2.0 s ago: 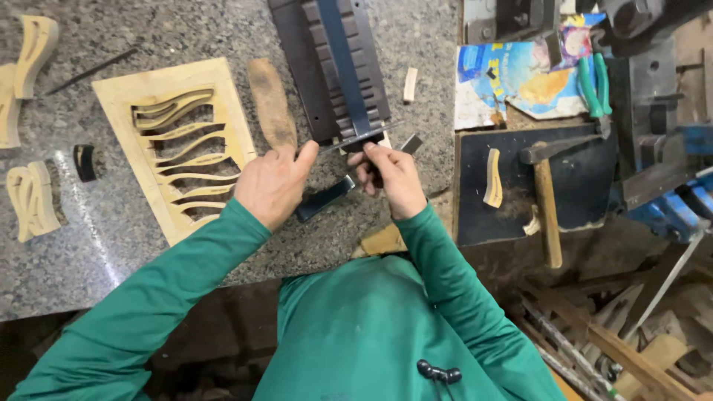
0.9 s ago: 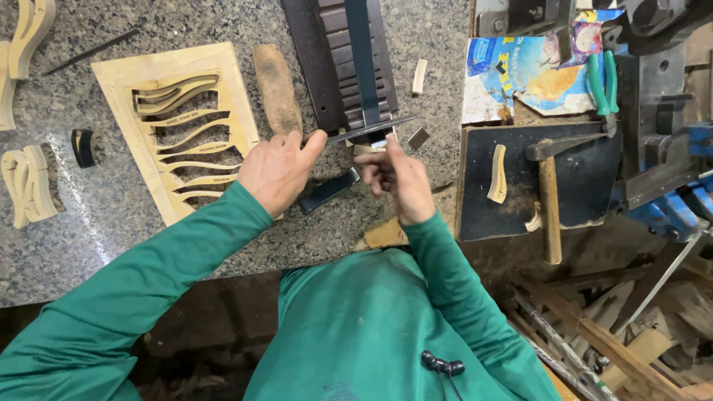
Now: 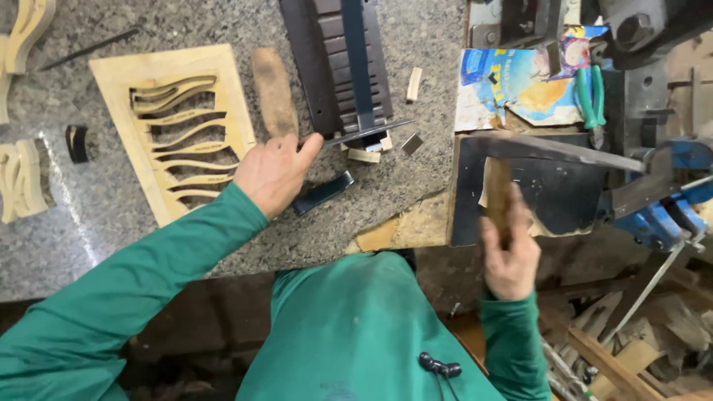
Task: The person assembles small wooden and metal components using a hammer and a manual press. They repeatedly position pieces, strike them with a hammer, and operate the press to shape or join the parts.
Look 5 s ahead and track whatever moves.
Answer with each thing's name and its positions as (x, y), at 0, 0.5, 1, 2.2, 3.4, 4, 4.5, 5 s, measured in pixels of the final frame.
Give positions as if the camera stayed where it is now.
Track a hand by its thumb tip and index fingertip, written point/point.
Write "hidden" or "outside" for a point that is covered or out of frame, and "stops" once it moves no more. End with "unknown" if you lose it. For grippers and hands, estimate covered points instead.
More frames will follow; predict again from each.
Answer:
long blue steel strip: (356, 61) (356, 61) (356, 61) (410, 152) (525, 279) (566, 282) (579, 270) (603, 275)
wooden-handled hammer: (501, 189) (429, 187) (475, 176) (540, 211) stops
curved slotted wooden template piece: (487, 184) (487, 184) (487, 184) (487, 184) (492, 194) (543, 283) (538, 284) (534, 286)
flat dark steel bar: (348, 137) (349, 143) (339, 134) outside (432, 202) stops
left hand: (301, 159)/(314, 142) (299, 157)/(316, 138) (303, 155)/(312, 138) (164, 17)/outside (482, 254)/(479, 228) (527, 298)/(527, 240) (537, 305)/(530, 250) (539, 312)/(541, 258)
right hand: (489, 218)/(518, 189) (424, 214)/(428, 177) (466, 212)/(500, 172) (403, 155)/(399, 141) (486, 205)/(502, 193) (559, 304)/(562, 275) (557, 315)/(571, 291) (551, 319)/(560, 295)

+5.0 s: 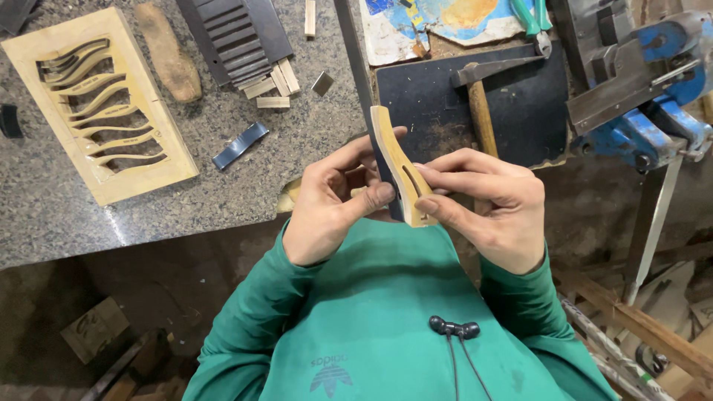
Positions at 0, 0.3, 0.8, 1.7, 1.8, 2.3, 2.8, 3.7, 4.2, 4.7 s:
long blue steel strip: (361, 84) (362, 77) (361, 83) (336, 73) (330, 71) (287, 72) (347, 140) (524, 56) (528, 16) (519, 26)
curved slotted wooden template piece: (400, 167) (398, 158) (396, 164) (380, 154) (375, 147) (418, 121) (400, 101) stops
long steel lever handle of the blue press: (654, 231) (654, 231) (654, 231) (654, 231) (654, 231) (654, 231) (654, 231) (600, 202) (571, 245) (556, 240)
left hand: (397, 191)/(399, 131) (396, 186)/(393, 128) (393, 189)/(389, 128) (378, 175)/(369, 136) (369, 164)/(362, 130) (358, 156)/(346, 133) (356, 168)/(364, 139) (563, 63)/(606, 20) (562, 21)/outside (555, 20)/outside
right hand: (423, 202)/(423, 167) (419, 194)/(422, 163) (416, 200)/(422, 168) (402, 184)/(405, 158) (405, 171)/(403, 153) (415, 157)/(426, 127) (422, 176)/(413, 176) (586, 240)/(627, 231) (613, 305)/(620, 294) (581, 278)/(591, 287)

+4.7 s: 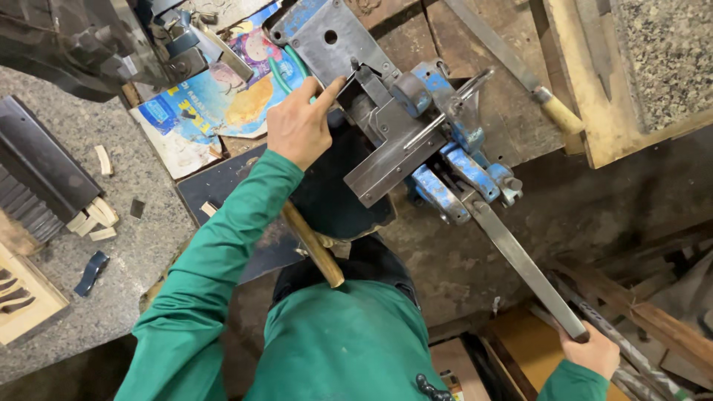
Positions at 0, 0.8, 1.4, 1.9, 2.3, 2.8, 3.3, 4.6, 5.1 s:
long blue steel strip: (332, 100) (333, 99) (331, 92) (336, 89) (336, 92) (310, 131) (194, 310) (169, 270) (155, 263)
curved slotted wooden template piece: (214, 214) (214, 214) (214, 214) (214, 214) (214, 214) (214, 214) (214, 214) (202, 255) (196, 252)
long steel lever handle of the blue press: (526, 271) (529, 272) (518, 272) (523, 279) (524, 272) (514, 270) (481, 266) stops
left hand: (323, 109)/(343, 76) (320, 107)/(344, 71) (322, 104)/(339, 76) (328, 95)/(346, 71) (328, 96)/(340, 82) (305, 139)/(304, 110) (180, 322)/(197, 289) (180, 279)/(181, 266) (185, 267)/(171, 253)
right hand: (558, 320)/(574, 328) (562, 325)/(581, 329) (553, 320)/(568, 321) (550, 323)/(571, 319) (549, 324)/(572, 323) (535, 319)/(566, 305) (240, 289)/(204, 290) (220, 248)/(220, 243) (226, 257)/(208, 241)

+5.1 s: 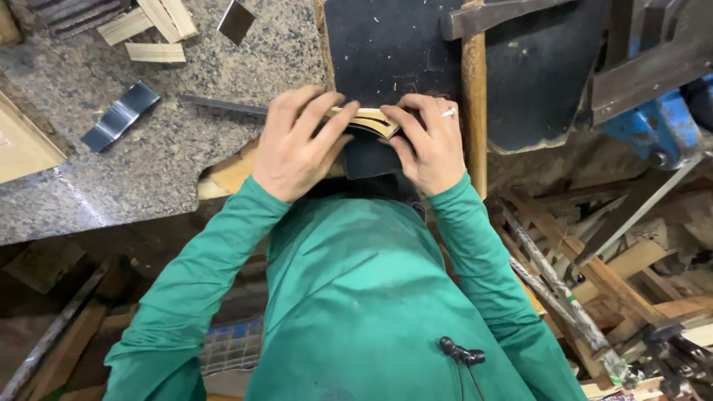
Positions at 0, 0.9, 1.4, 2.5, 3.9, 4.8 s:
long blue steel strip: (284, 115) (291, 116) (286, 105) (270, 161) outside outside
curved slotted wooden template piece: (362, 119) (365, 112) (368, 115) (338, 116) stops
flat dark steel bar: hidden hidden hidden hidden outside (92, 32)
left hand: (341, 135)/(347, 110) (341, 138)/(350, 121) (353, 123)/(359, 105) (344, 223)/(347, 213) outside outside
right hand: (386, 138)/(385, 109) (393, 134)/(388, 104) (385, 136)/(388, 116) (419, 214)/(405, 194) (115, 21)/(116, 70) (101, 30)/(99, 74)

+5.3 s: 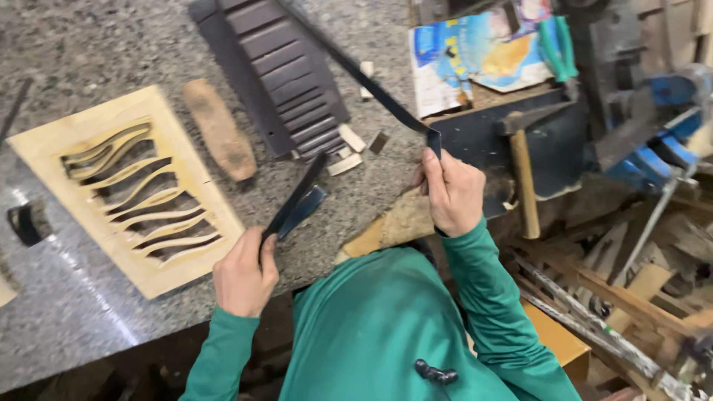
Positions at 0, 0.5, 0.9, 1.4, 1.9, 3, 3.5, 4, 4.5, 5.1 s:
long blue steel strip: (354, 69) (421, 228) (429, 242) (475, 260) (606, 235) (586, 209) (588, 211) (587, 212) (584, 207) (611, 215)
wooden-handled hammer: (521, 162) (521, 162) (521, 162) (515, 161) (560, 285) (587, 271) (584, 250) (580, 263) (572, 252) (559, 266)
flat dark steel bar: (290, 206) (305, 208) (277, 187) stops
left hand: (272, 237)/(265, 234) (313, 207)/(312, 190) (454, 222)/(452, 210) (500, 236)/(499, 218) (601, 233)/(603, 230) (577, 206)/(580, 202) (578, 209)/(581, 204) (578, 210)/(580, 205) (574, 206)/(573, 202) (617, 213)/(611, 216)
right hand: (428, 152)/(420, 172) (486, 186)/(477, 161) (505, 159)/(531, 130) (511, 186)/(530, 174) (554, 287)/(560, 281) (582, 266)/(600, 262) (587, 254)/(609, 248) (585, 271)/(603, 265) (580, 259)/(602, 255) (578, 278)/(593, 260)

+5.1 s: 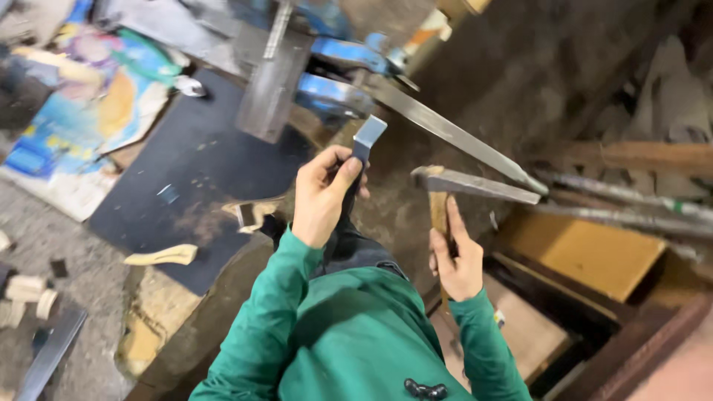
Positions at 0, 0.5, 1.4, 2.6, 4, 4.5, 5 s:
long blue steel strip: (356, 167) (122, 276) outside outside outside outside outside
wooden-handled hammer: (439, 217) (282, 220) (227, 161) (227, 161) (227, 161) (227, 161) (236, 173)
flat dark steel bar: (47, 362) (47, 362) (47, 362) (47, 362) outside (6, 293) (2, 300)
left hand: (359, 161)/(365, 164) (109, 282)/(80, 245) outside outside outside outside outside
right hand: (434, 234)/(451, 197) (247, 239)/(246, 195) (43, 324)/(72, 324) outside/(16, 296) outside/(6, 310) outside/(6, 310) (146, 223)/(135, 199)

